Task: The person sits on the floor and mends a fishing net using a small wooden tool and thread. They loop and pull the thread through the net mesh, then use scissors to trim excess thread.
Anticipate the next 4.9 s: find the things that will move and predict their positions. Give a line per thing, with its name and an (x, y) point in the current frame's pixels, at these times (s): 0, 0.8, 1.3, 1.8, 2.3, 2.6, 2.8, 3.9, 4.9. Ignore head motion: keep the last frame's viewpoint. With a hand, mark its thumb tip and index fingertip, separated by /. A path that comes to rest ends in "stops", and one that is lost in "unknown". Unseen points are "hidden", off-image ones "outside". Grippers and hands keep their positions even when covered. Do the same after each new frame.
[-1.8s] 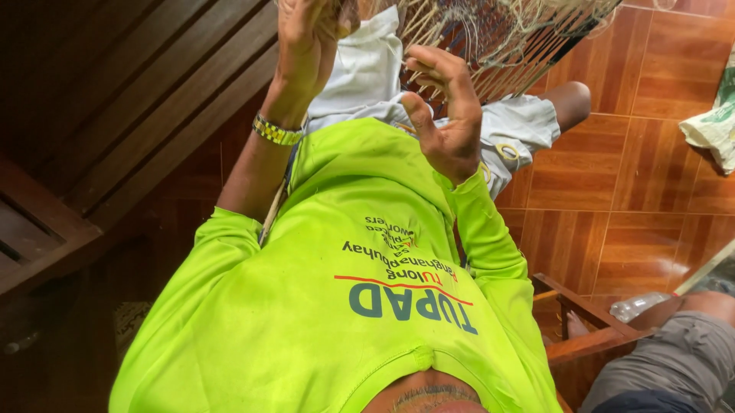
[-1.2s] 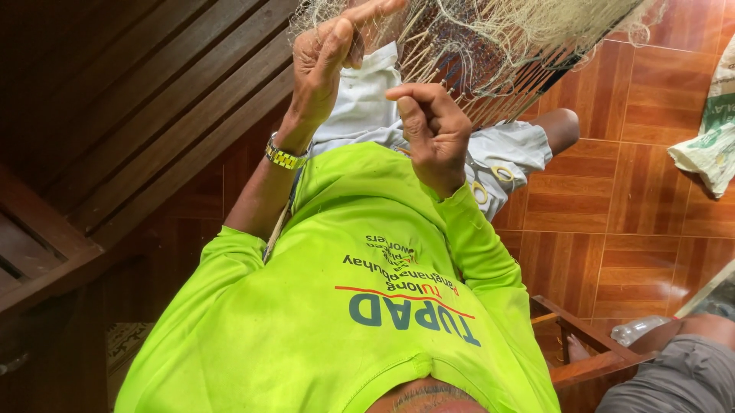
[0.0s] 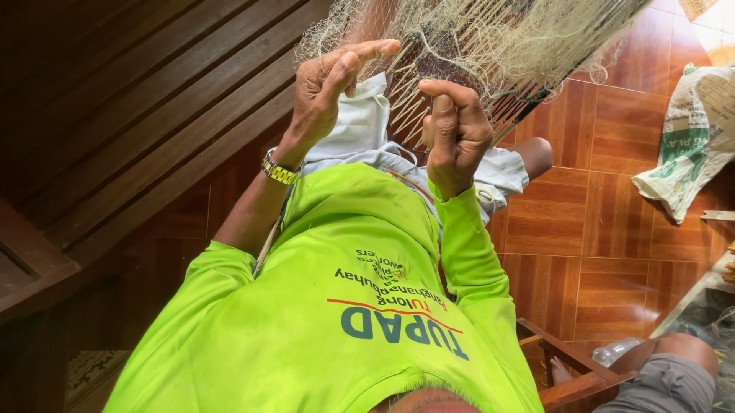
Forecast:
pale fishing net: (482, 46) (479, 61) (457, 116) (470, 70) (471, 65) (474, 59) (478, 50) (468, 32) (469, 36)
yellow-handled scissors: (480, 195) (480, 195) (480, 195) (480, 195) (460, 199) (471, 202) (465, 196) (351, 101) (379, 102)
left hand: (356, 57)/(387, 45) (380, 78)/(337, 87) (359, 114)/(322, 95) (361, 109)/(331, 80) (366, 114)/(329, 80) (372, 114)/(329, 77) (368, 111)/(326, 74) (365, 120)/(321, 79) (362, 123)/(320, 80)
right hand: (444, 101)/(426, 88) (366, 158)/(350, 140) (459, 179)/(465, 167) (457, 216)/(472, 188) (458, 216)/(472, 202) (471, 216)/(486, 204) (478, 219)/(487, 196) (394, 122)/(417, 96) (400, 120)/(415, 98)

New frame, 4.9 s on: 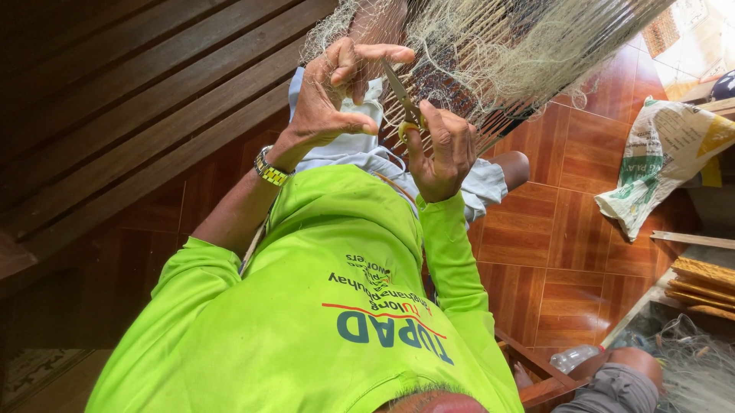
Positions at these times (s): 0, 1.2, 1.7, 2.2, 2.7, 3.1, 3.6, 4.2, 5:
pale fishing net: (494, 52) (468, 85) (469, 75) (462, 107) (468, 80) (481, 60) (468, 70) (466, 86) (465, 86)
yellow-handled scissors: (408, 108) (449, 199) stops
thin wooden netting needle: (395, 187) (395, 187) (386, 182) (377, 177) (387, 172) (397, 167) (412, 159) (457, 183) (471, 193)
left hand: (380, 126)/(338, 78) (350, 52)/(332, 63) (347, 39)/(328, 58) (343, 56)/(337, 72) (335, 51)/(331, 64) (347, 49)/(341, 67) (337, 73)/(329, 87) (307, 56)/(315, 68) (285, 49)/(302, 55)
right hand: (408, 126)/(427, 106) (441, 198)/(450, 182) (394, 180)/(389, 172) (386, 186)/(381, 179) (421, 170)/(426, 170) (407, 159)/(380, 162) (412, 126)/(396, 113) (486, 157)/(467, 145) (510, 167)/(507, 142)

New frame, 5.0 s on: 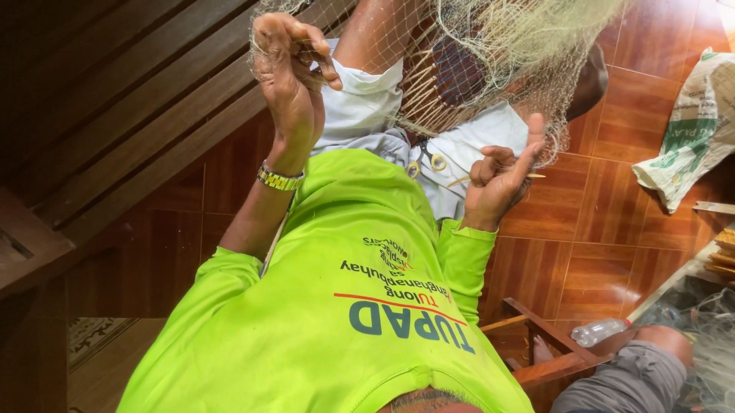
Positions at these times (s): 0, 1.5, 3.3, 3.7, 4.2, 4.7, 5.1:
pale fishing net: (488, 60) (494, 99) hidden (509, 69) (472, 78) (479, 72) (462, 73)
yellow-handled scissors: (424, 156) (424, 156) (421, 147) (429, 139) (391, 169) (390, 175) (390, 175)
thin wooden netting needle: (494, 177) (573, 152) hidden hidden hidden hidden (409, 151)
left hand: (276, 31)/(296, 35) (372, 35)/(343, 51) (322, 54)/(328, 61) (333, 40)/(335, 34) (340, 53)/(347, 52) (323, 45)/(341, 45) (332, 51)/(340, 74)
right hand: (540, 149)/(537, 118) (609, 118)/(661, 131) (422, 147)/(426, 127) (438, 139)/(444, 124) (428, 182)/(424, 178) (431, 153)/(435, 151) (443, 99)/(401, 64)

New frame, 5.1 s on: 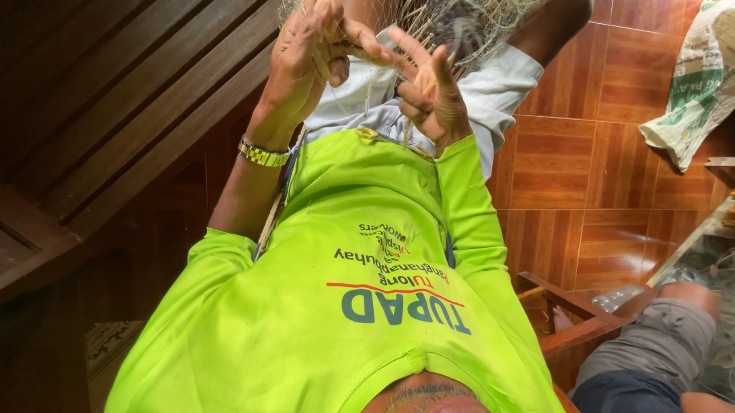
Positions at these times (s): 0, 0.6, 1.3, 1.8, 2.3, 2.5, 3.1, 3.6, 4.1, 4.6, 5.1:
pale fishing net: (459, 25) (470, 46) (461, 40) (468, 33) (468, 31) (471, 31) (469, 38) (462, 44) (461, 41) (475, 16) (475, 26)
thin wooden netting needle: (411, 117) (489, 94) (487, 100) (493, 98) (494, 98) (494, 101) (486, 103) (473, 106) (476, 106) (483, 103) (482, 104)
left hand: (327, 7)/(337, 35) (298, 9)/(312, 21) (296, 10)/(319, 33) (285, 8)/(302, 12) (288, 3)/(311, 24) outside/(307, 7) (358, 22)/(360, 29) (354, 29)/(342, 33) (352, 27)/(343, 33) (333, 2)/(350, 5) outside
right hand: (442, 55)/(396, 32) (513, 51)/(496, 49) (480, 71)/(468, 60) (493, 58)/(483, 60) (496, 62)/(484, 68) (495, 65)/(483, 75) (482, 72)/(472, 79) (469, 74)/(457, 82) (469, 75)/(458, 82) (480, 72)/(464, 77) (481, 72)/(465, 79)

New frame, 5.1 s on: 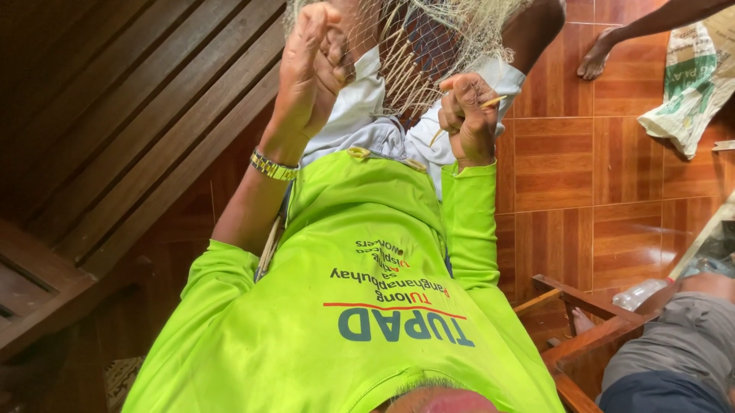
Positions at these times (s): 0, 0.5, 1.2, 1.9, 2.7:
pale fishing net: (448, 40) (440, 50) (436, 59) (443, 61) (441, 68)
left hand: (321, 22)/(333, 19) (343, 41)/(335, 60) (329, 41)/(350, 68) (342, 39)/(353, 68) (355, 63)/(383, 83)
right hand: (461, 83)/(447, 90) (456, 84)/(444, 92) (456, 88)/(444, 95) (451, 89)/(441, 96) (446, 93)/(436, 96)

